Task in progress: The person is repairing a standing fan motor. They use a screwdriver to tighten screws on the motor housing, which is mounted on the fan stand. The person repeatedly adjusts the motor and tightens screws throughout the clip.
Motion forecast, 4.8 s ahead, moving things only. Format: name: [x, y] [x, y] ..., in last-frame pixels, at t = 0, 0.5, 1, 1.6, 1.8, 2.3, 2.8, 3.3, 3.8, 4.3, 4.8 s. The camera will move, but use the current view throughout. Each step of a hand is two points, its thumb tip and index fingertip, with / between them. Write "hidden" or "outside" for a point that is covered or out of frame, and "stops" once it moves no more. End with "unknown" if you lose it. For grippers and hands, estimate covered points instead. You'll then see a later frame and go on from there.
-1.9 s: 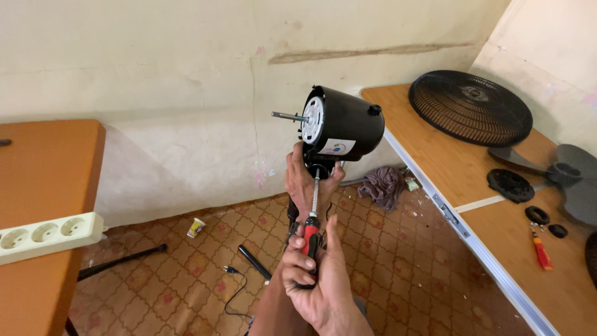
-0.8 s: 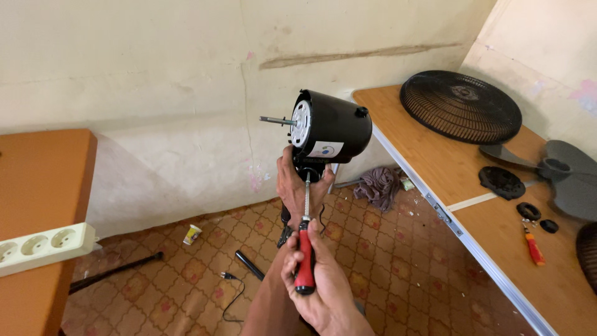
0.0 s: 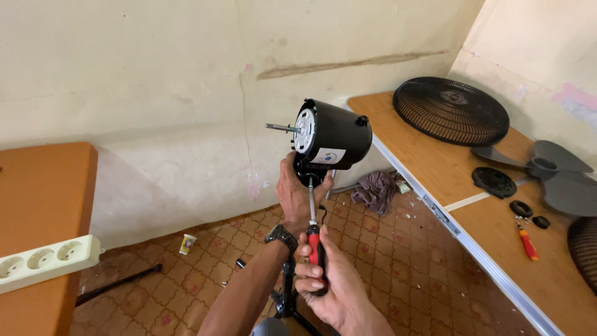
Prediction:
red and black screwdriver: [314, 235] [314, 236] [314, 234] [314, 235] [313, 233] [313, 234] [312, 237] [331, 254] [353, 242] stops
black fan motor head: [329, 136] [328, 137] [327, 136] [328, 137] [329, 137] [330, 137] [325, 139] [324, 146] [330, 149] stops
left hand: [330, 174]/[296, 151] [330, 174]/[295, 152] [328, 173]/[293, 151] [328, 174]/[293, 151] [327, 176]/[293, 151] [330, 188]/[294, 151] [325, 190]/[289, 154] [332, 195]/[291, 168] [339, 204]/[299, 172] [338, 192]/[298, 168] [333, 194]/[280, 145]
right hand: [324, 229]/[305, 239] [327, 225]/[303, 235] [326, 227]/[306, 237] [324, 225]/[308, 235] [315, 229]/[309, 239] [317, 231]/[308, 242] [318, 231]/[307, 245] [334, 251]/[328, 260] [351, 259]/[364, 252] [357, 259]/[369, 255] [358, 260]/[371, 255]

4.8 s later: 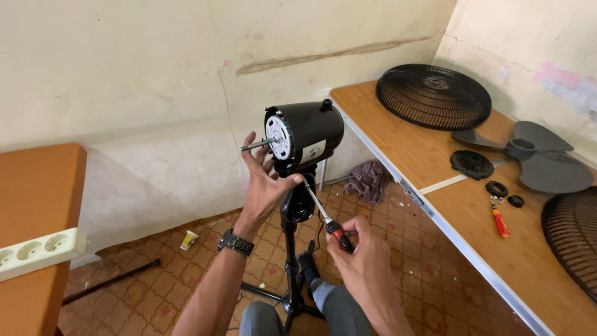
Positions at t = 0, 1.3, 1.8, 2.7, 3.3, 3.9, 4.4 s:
red and black screwdriver: [328, 220] [327, 221] [326, 219] [320, 235] [317, 237] [317, 240] [316, 242]
left hand: [304, 176]/[253, 134] [311, 168]/[307, 163] [311, 165]/[310, 159] [313, 172]/[310, 168] [311, 175]/[312, 169] [313, 184]/[315, 168] [312, 182]/[314, 170]
right hand: [330, 237]/[342, 232] [327, 237]/[338, 229] [325, 235]/[337, 229] [325, 223]/[316, 238] [320, 230]/[310, 238] [316, 240]/[321, 246] [320, 237]/[318, 249]

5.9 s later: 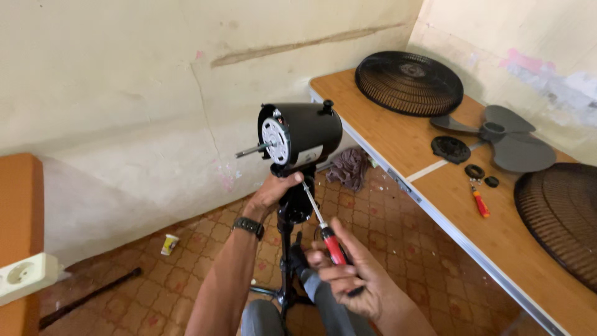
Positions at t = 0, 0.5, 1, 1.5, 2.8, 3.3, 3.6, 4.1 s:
red and black screwdriver: [328, 234] [330, 233] [326, 227] [327, 229] [321, 228] [310, 232] [314, 232] [317, 232]
right hand: [335, 227]/[321, 243] [339, 225]/[318, 240] [328, 236]/[333, 240] [336, 223]/[330, 236] [318, 241]/[325, 243] [322, 227]/[299, 233] [313, 234]/[308, 241] [319, 221]/[305, 235]

